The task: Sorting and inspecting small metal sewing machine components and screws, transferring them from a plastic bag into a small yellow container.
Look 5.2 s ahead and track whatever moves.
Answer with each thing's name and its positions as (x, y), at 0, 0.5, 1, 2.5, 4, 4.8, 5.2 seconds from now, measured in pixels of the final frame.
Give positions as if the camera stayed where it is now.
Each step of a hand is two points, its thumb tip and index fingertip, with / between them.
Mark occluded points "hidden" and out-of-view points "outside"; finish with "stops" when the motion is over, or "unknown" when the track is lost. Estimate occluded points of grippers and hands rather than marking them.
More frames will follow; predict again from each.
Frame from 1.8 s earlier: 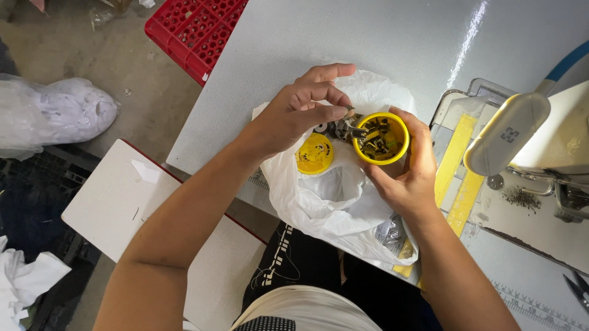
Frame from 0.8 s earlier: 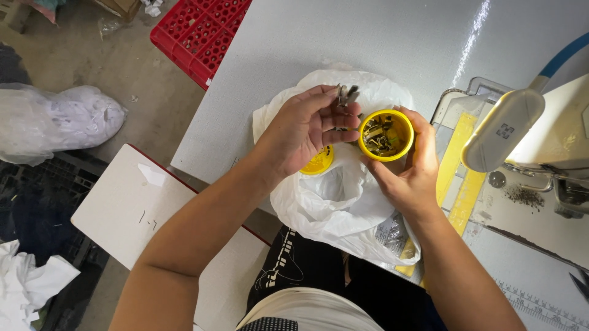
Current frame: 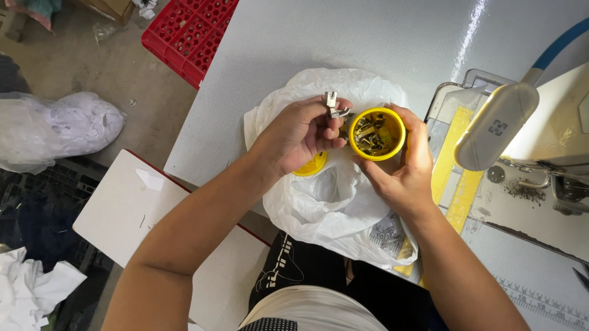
yellow plastic container: (377, 134) (380, 133) (385, 135) (396, 132) (385, 136) (386, 148) (372, 152)
metal presser foot: (335, 105) (345, 88) (388, 79) (382, 71) (377, 49) (356, 46) (356, 46)
left hand: (334, 103)/(349, 105) (342, 87)/(359, 94) (390, 63)/(384, 88) (372, 63)/(371, 87) (362, 48)/(368, 52) (346, 122)/(354, 123) (335, 124)/(347, 123)
right hand: (356, 154)/(398, 108) (356, 153)/(399, 107) (364, 151)/(407, 110) (374, 152)/(408, 111) (366, 156)/(402, 112) (363, 161)/(405, 120) (351, 167)/(390, 124)

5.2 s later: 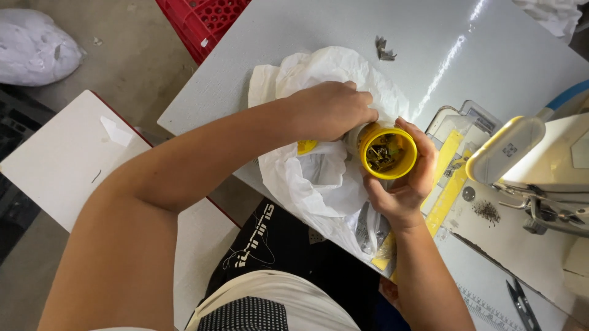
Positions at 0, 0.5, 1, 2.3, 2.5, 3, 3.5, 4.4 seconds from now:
yellow plastic container: (386, 152) (380, 146) (380, 145) (380, 157) (380, 154) (380, 144) stops
handful of small metal parts: hidden (352, 104) hidden (398, 144) (391, 144) (378, 145) stops
left hand: (349, 118)/(359, 121) (341, 106)/(352, 116) (342, 118)/(351, 122) (389, 149)/(400, 147) (390, 147)/(404, 149) (353, 105)/(356, 115) (332, 109)/(340, 117) (381, 101)/(385, 89)
right hand: (361, 162)/(409, 130) (362, 161)/(402, 127) (359, 160)/(405, 124) (358, 161)/(397, 129) (364, 160)/(394, 136) (359, 161)/(399, 125) (358, 161)/(396, 125) (354, 165)/(402, 118)

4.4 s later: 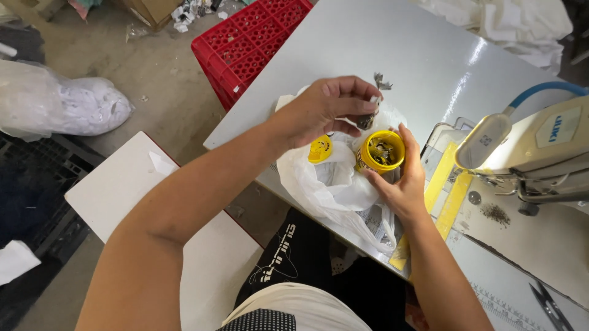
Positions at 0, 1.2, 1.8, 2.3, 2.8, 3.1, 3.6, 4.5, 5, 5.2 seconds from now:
dark metal bobbin case: (365, 120) (392, 166) (421, 170) hidden hidden hidden hidden hidden (352, 170) (349, 152)
silver bobbin: (375, 101) (340, 99) (327, 84) (316, 93) (309, 99) (306, 102) hidden hidden hidden hidden
small dark metal part: hidden hidden hidden hidden hidden hidden hidden hidden (313, 126) (328, 135)
left hand: (377, 106)/(380, 100) (341, 107)/(352, 95) (341, 89)/(350, 78) (310, 126)/(311, 109) (300, 124)/(300, 128) (285, 114)/(305, 105) (275, 117)/(285, 122) (280, 138)/(283, 133) (306, 134)/(308, 128) (324, 130)/(328, 134)
right hand: (364, 169)/(401, 127) (392, 178)/(387, 150) (418, 177)/(421, 159) (435, 317)/(407, 320) (357, 185)/(370, 204) (325, 176)/(318, 141) (326, 176)/(323, 147) (326, 169)/(324, 154) (343, 172)/(333, 160) (325, 149)/(335, 134)

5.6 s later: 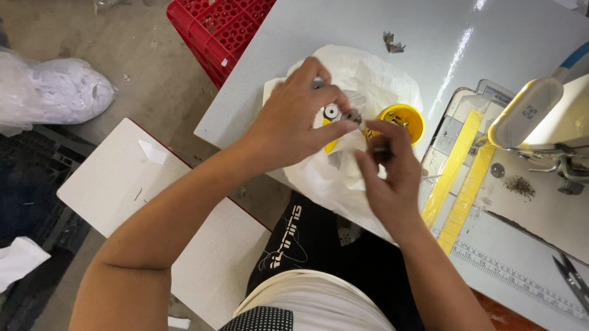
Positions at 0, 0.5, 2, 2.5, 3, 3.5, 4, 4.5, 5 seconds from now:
dark metal bobbin case: (382, 154) (443, 140) hidden hidden hidden hidden hidden hidden hidden
silver bobbin: (314, 109) (314, 109) (314, 109) (314, 109) (314, 109) (311, 103) (373, 35) hidden hidden
metal bobbin case with bobbin: hidden hidden hidden (341, 133) (341, 140) (351, 149) (362, 158) (347, 172) (347, 172)
left hand: (353, 129)/(348, 122) (388, 120)/(385, 107) (293, 91)/(296, 94) (298, 101)/(303, 99) (289, 126)/(287, 118) (317, 113)/(318, 106) (387, 44)/(388, 37) (443, 12)/(431, 60) (398, 54)/(356, 76)
right hand: (352, 150)/(369, 127) (443, 154)/(433, 133) (334, 121)/(334, 111) (343, 139)/(339, 124) (343, 147)/(335, 131) (345, 148)/(334, 125) (359, 161)/(366, 150) (407, 123)/(427, 106) (449, 116)/(420, 128)

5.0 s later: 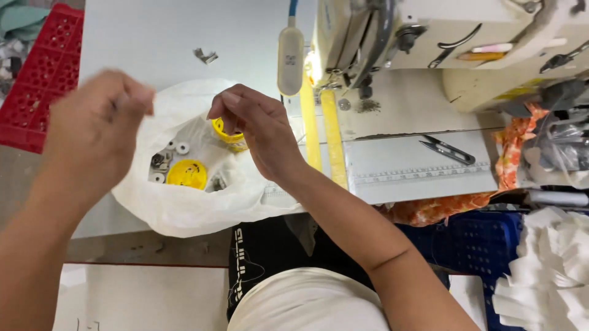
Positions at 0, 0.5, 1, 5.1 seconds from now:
left hand: (144, 79)/(142, 110) (185, 184)/(190, 183) (173, 233)/(171, 248) (182, 145)/(180, 134)
right hand: (222, 101)/(212, 122) (212, 110)/(234, 133) (175, 158)/(206, 161) outside/(570, 249)

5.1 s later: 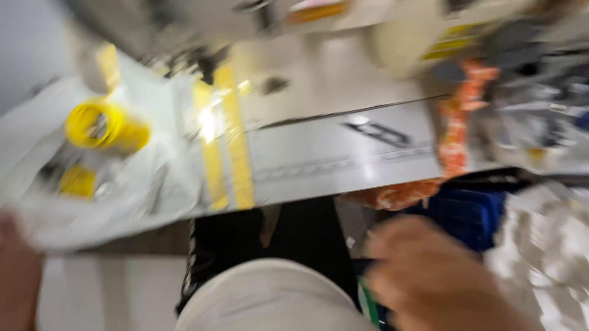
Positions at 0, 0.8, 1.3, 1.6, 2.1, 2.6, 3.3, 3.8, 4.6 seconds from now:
metal bobbin case with bobbin: hidden (94, 203) (94, 203) (94, 203) (94, 203) (94, 203) (86, 201) (79, 199) (70, 141)
silver bobbin: hidden hidden (53, 187) outside (50, 132) (63, 134) (79, 135) (79, 135) hidden
left hand: (41, 169)/(35, 158) (42, 196)/(31, 190) (55, 195)/(43, 194) outside (43, 130)/(35, 135) (14, 151)/(2, 141) (53, 165)/(60, 158) (55, 163)/(62, 163) (31, 138)/(55, 120)
right hand: (427, 329)/(390, 315) (67, 167)/(45, 161) (67, 162)/(57, 158) (37, 176)/(6, 168) (79, 138)/(57, 132) (79, 146)/(61, 141) (92, 206)/(101, 197) (93, 206)/(89, 197) (86, 136)/(68, 129)

